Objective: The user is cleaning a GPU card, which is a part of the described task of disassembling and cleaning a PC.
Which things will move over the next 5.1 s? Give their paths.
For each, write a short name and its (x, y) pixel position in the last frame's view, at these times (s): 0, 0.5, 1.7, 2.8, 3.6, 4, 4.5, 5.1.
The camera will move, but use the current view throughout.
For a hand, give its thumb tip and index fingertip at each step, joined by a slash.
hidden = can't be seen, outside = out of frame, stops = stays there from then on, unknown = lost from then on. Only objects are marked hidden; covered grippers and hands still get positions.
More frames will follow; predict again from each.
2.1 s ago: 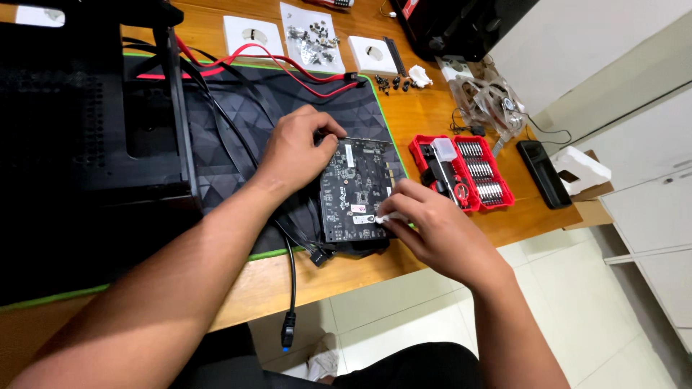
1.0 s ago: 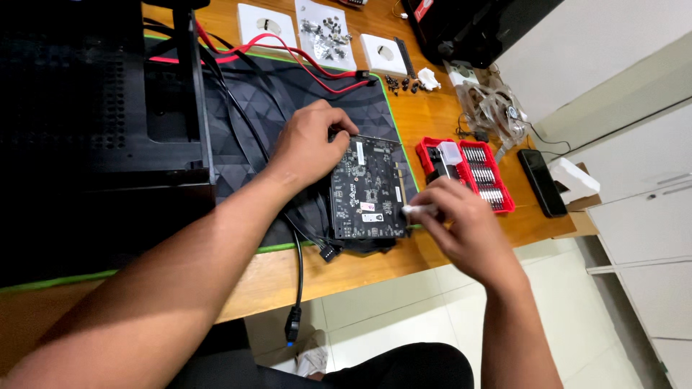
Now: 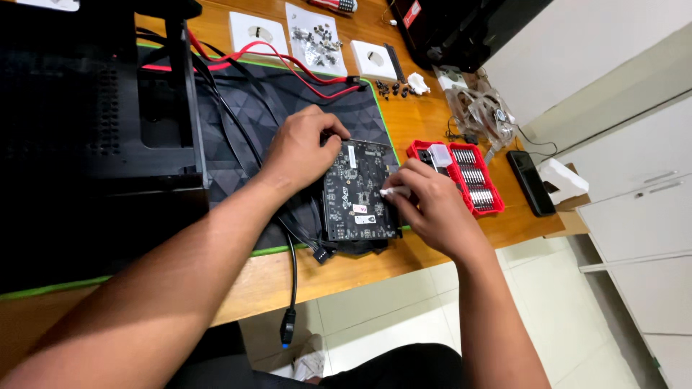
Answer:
small white tissue wad: (393, 191) (387, 195) (390, 187) (400, 184) (392, 184) (384, 177) (385, 166) (387, 167)
right hand: (392, 196)/(388, 190) (385, 200)/(382, 193) (390, 193)/(385, 187) (398, 190)/(396, 184) (393, 189)/(388, 182) (386, 181)/(381, 176) (383, 171)/(381, 164) (385, 173)/(381, 166)

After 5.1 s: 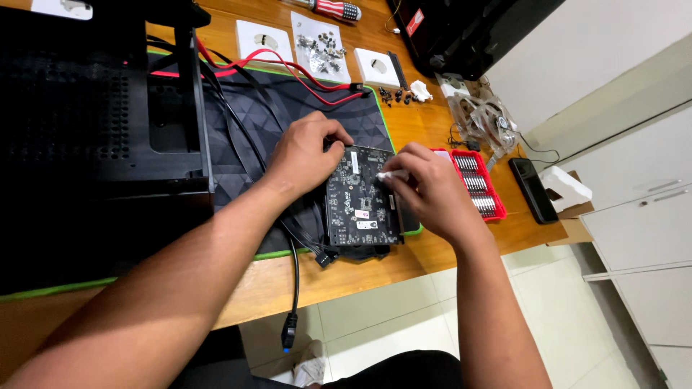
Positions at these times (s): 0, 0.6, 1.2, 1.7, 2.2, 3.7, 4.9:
small white tissue wad: (389, 175) (391, 176) (388, 157) (381, 154) (384, 179) (408, 142) (401, 172)
left hand: (340, 144)/(349, 143) (340, 145)/(349, 144) (341, 145)/(349, 143) (341, 146)/(348, 144) (341, 146)/(349, 145) (342, 146)/(348, 144) (382, 175)/(386, 162)
right hand: (387, 181)/(384, 174) (388, 183)/(387, 176) (387, 164)/(386, 157) (378, 164)/(378, 156) (388, 182)/(379, 176) (401, 150)/(406, 125) (395, 178)/(390, 176)

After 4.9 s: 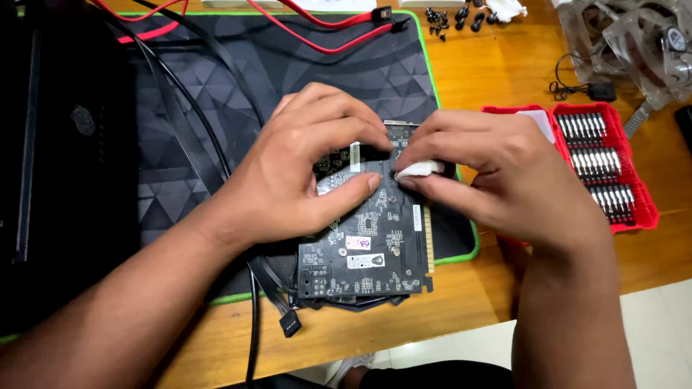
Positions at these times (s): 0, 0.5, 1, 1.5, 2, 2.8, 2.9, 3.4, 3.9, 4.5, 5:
small white tissue wad: (418, 170) (419, 166) (456, 154) (423, 179) (401, 192) (466, 158) (437, 171) (412, 181) (408, 208) (403, 217) (416, 195)
left hand: (378, 178)/(387, 153) (383, 211)/(389, 169) (371, 227)/(381, 179) (361, 230)/(376, 182) (368, 229)/(383, 185) (367, 226)/(383, 182) (367, 226)/(383, 181) (367, 225)/(381, 185) (371, 226)/(387, 185) (369, 227)/(385, 185) (312, 108)/(335, 105)
right hand: (405, 181)/(400, 177) (404, 178)/(412, 160) (434, 155)/(441, 144) (407, 189)/(430, 175) (400, 201)/(409, 189) (454, 171)/(473, 158) (432, 180)/(451, 165) (416, 190)/(423, 176) (409, 215)/(414, 203) (399, 221)/(412, 211) (415, 212)/(425, 196)

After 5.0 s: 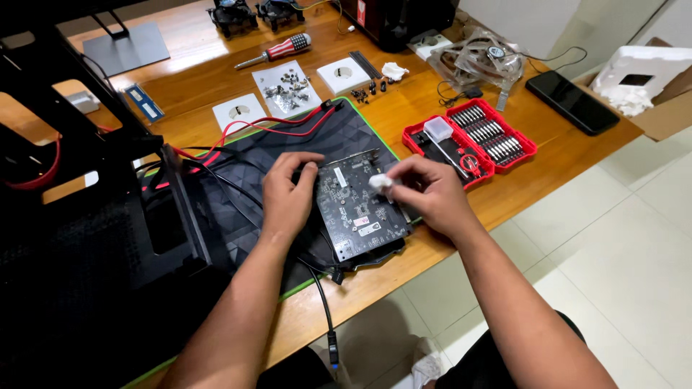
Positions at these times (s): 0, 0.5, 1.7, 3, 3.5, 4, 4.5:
small white tissue wad: (381, 182) (359, 188) (380, 192) (395, 220) (398, 226) (382, 229) (402, 191)
left hand: (311, 165)/(322, 158) (309, 168)/(324, 160) (310, 168)/(325, 161) (310, 166)/(325, 160) (311, 167)/(325, 161) (310, 168)/(325, 160) (356, 194)/(368, 180)
right hand: (384, 191)/(384, 180) (372, 187)/(366, 186) (394, 198)/(401, 199) (407, 225)/(416, 226) (409, 231)/(417, 231) (391, 228)/(399, 234) (411, 196)/(407, 186)

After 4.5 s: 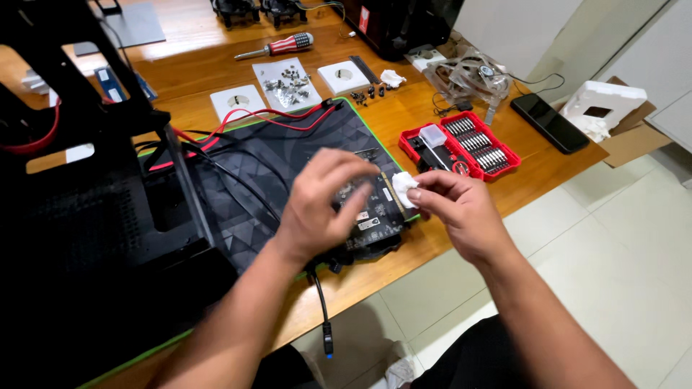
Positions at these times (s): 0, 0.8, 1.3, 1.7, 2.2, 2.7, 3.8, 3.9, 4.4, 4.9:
small white tissue wad: (404, 189) (417, 218) (414, 224) (411, 226) (405, 223) (407, 219) (416, 221) (416, 218) (414, 214) (408, 211)
left hand: (368, 186)/(380, 173) (409, 227)/(418, 215) (404, 221)/(409, 211) (412, 232)/(413, 218) (399, 208)/(400, 218) (410, 225)/(406, 215) (404, 219)/(411, 214) (402, 214)/(409, 211) (405, 213)/(415, 214) (398, 209)/(400, 208)
right hand: (413, 195)/(409, 184) (414, 231)/(428, 197) (414, 237)/(415, 210) (423, 221)/(417, 214) (413, 227)/(406, 213) (406, 228)/(409, 215) (407, 221)/(407, 217) (406, 217)/(406, 213) (405, 229)/(417, 226) (399, 216)/(406, 203)

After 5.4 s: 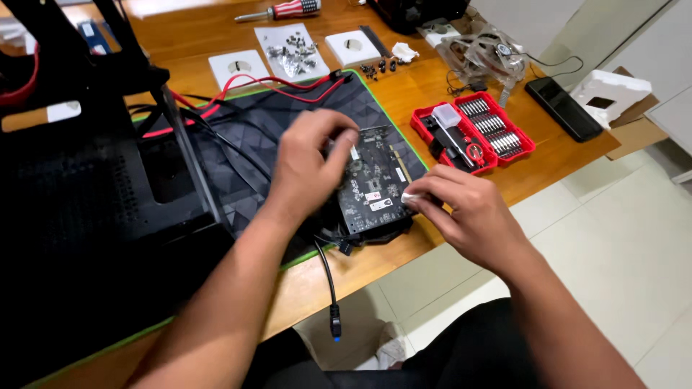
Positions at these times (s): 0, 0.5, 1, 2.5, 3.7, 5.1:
small white tissue wad: (410, 198) (387, 201) (370, 192) (375, 207) (395, 219) (375, 228)
left hand: (353, 134)/(356, 129) (324, 137)/(333, 132) stops
right hand: (408, 195)/(403, 193) (390, 206)/(396, 205) (376, 195)/(383, 195) (383, 210)/(389, 212) (399, 222)/(399, 223) (377, 229)/(370, 224)

